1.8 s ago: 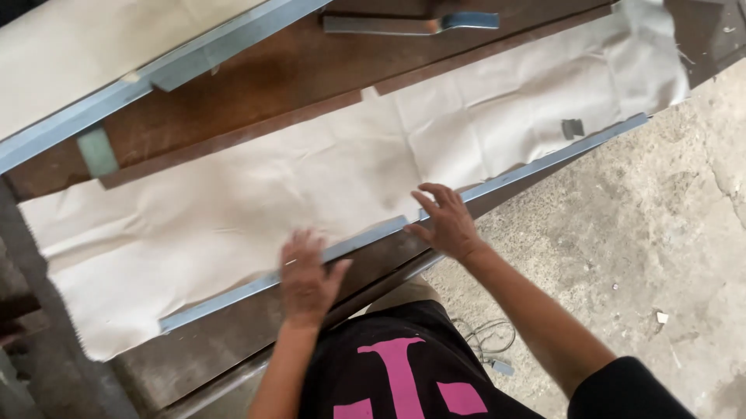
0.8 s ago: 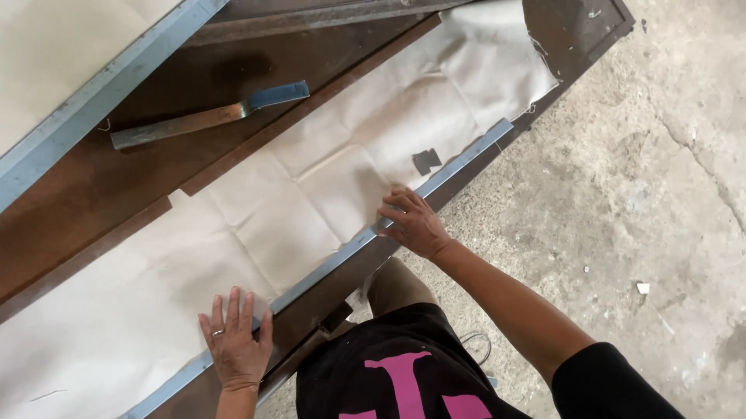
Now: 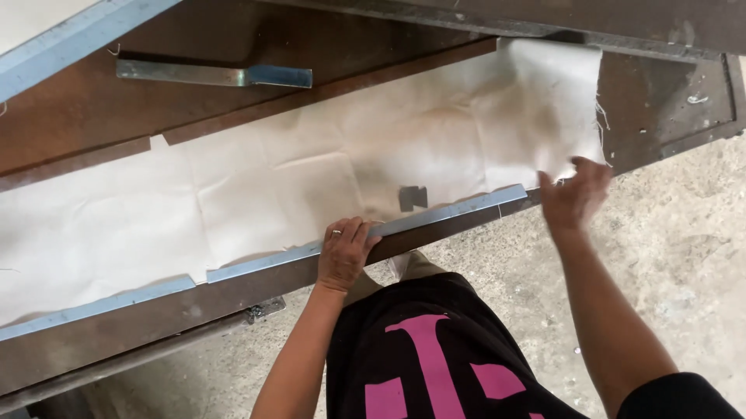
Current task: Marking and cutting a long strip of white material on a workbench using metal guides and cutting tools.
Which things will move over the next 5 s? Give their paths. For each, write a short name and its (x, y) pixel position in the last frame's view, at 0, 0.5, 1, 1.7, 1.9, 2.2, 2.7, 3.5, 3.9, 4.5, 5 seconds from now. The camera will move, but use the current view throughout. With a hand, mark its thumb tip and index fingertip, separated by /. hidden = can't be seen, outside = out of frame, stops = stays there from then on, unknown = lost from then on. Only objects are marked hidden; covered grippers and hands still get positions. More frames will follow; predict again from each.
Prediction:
long white canvas strip: (227, 198) (223, 206) (226, 205) (225, 207) (224, 208) (217, 205) (211, 205) (196, 206) stops
small notched metal gauge: (413, 198) (413, 198) (413, 198) (413, 198) (413, 198) (413, 198) (402, 204) (388, 162) (366, 223) (358, 224) (360, 223)
left hand: (385, 237)/(369, 224) (392, 241)/(387, 206) (394, 242)/(389, 206) (391, 241)/(387, 207) (391, 242)/(384, 204) (381, 242)/(363, 214) (346, 248)/(336, 233) (350, 250)/(350, 229) (352, 250)/(337, 221) (349, 248)/(335, 224) (338, 257)/(303, 226)
right hand: (543, 173)/(573, 162) (569, 166)/(586, 172) (541, 178)/(545, 191) (533, 186)/(540, 196) (535, 184)/(541, 194) (542, 185)/(550, 195) (409, 214)/(409, 189) (381, 173)/(384, 165) (373, 220)/(372, 221) (364, 224)/(366, 224) (366, 226)/(366, 223)

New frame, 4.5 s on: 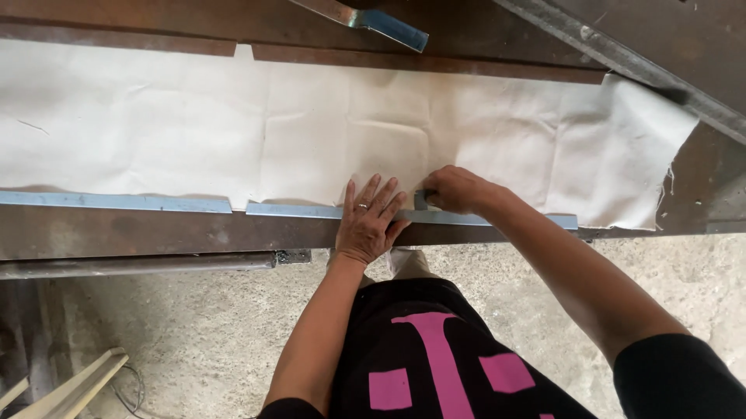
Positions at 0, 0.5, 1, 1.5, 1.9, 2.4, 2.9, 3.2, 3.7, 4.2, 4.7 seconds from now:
small notched metal gauge: (422, 200) (424, 200) (357, 198) (343, 195) (342, 191) (345, 191) (423, 185) (469, 194) (450, 189) (436, 196) (427, 193)
left hand: (412, 220)/(406, 192) (396, 225)/(378, 183) (347, 219)/(323, 184) (339, 218)/(315, 185) (335, 215)/(316, 178) (337, 210)/(320, 180) (353, 212)/(331, 179) (447, 228)/(441, 187) (451, 224)/(420, 172) (453, 222)/(417, 168) (453, 221)/(409, 167)
right hand: (429, 202)/(429, 203) (435, 203)/(432, 202) (367, 200)/(378, 200) (359, 197)/(365, 201) (356, 191)/(363, 191) (357, 197)/(357, 196) (428, 189)/(429, 188) (469, 198)/(469, 196) (444, 197)/(446, 193) (431, 202)/(437, 200) (425, 200)/(431, 202)

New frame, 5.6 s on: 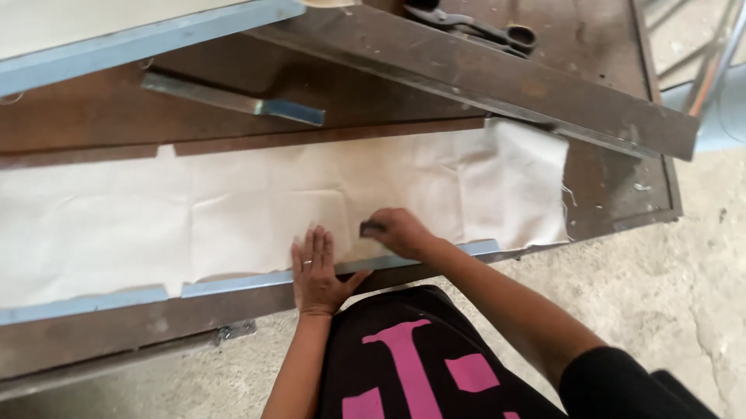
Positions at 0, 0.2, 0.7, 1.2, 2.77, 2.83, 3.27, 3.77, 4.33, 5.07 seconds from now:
long white canvas strip: (207, 215) (207, 215) (236, 218) (256, 219) (245, 222) stops
small notched metal gauge: (371, 228) (526, 174) (580, 198) (600, 191) hidden hidden (245, 266) outside outside outside
left hand: (373, 271)/(331, 232) (379, 267)/(339, 227) (443, 259)/(449, 231) (450, 258)/(461, 234) (203, 280)/(174, 259) (166, 286)/(132, 270) (124, 320)/(94, 301) outside outside outside
right hand: (373, 230)/(372, 227) (514, 181)/(513, 181) (563, 197)/(573, 200) (574, 188)/(580, 199) unknown

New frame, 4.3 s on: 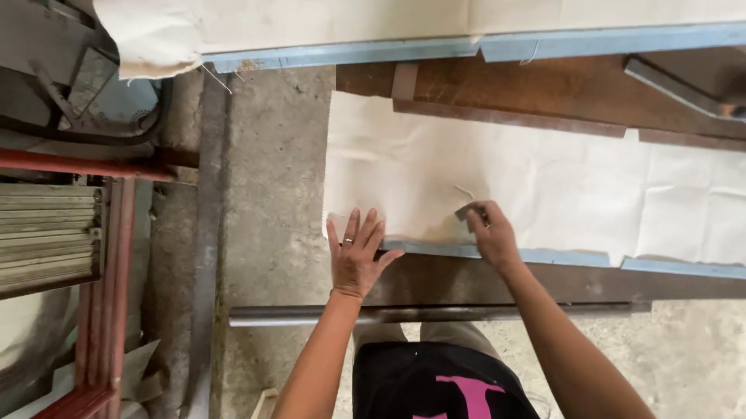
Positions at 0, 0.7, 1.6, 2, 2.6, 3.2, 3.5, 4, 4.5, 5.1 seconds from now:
small notched metal gauge: (470, 214) (481, 201) stops
flat metal bar with blue handle: (699, 99) (699, 99) (704, 245) (708, 287) outside outside outside outside outside outside
left hand: (406, 252)/(384, 223) (385, 254)/(379, 225) (445, 234)/(413, 198) (654, 259)/(652, 217) (652, 261)/(641, 230) (745, 264)/(737, 228) outside/(736, 232) (733, 261)/(721, 232) stops
right hand: (465, 212)/(467, 206) (599, 166)/(609, 151) (709, 294)/(707, 286) (723, 335)/(732, 333) outside outside outside outside outside outside

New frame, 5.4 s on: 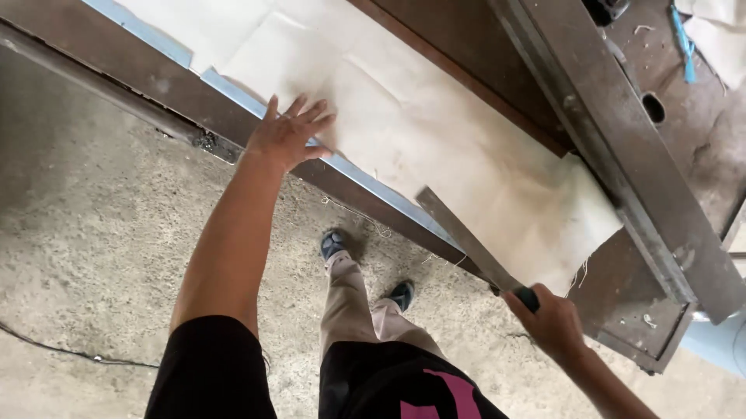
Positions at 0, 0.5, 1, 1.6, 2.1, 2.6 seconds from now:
flat metal bar with blue handle: (481, 255) (454, 195) (429, 199) (382, 182) (386, 172) (383, 157)
left hand: (332, 152)/(337, 111) (322, 132)/(326, 97) (298, 98)/(299, 60) (285, 93)/(286, 63) (226, 52)/(232, 28) (213, 61)/(226, 28)
right hand: (510, 300)/(527, 308) (468, 242)/(479, 246) (455, 240)/(474, 252) (420, 223)/(445, 224) (414, 220)/(429, 226) (372, 181)/(392, 192)

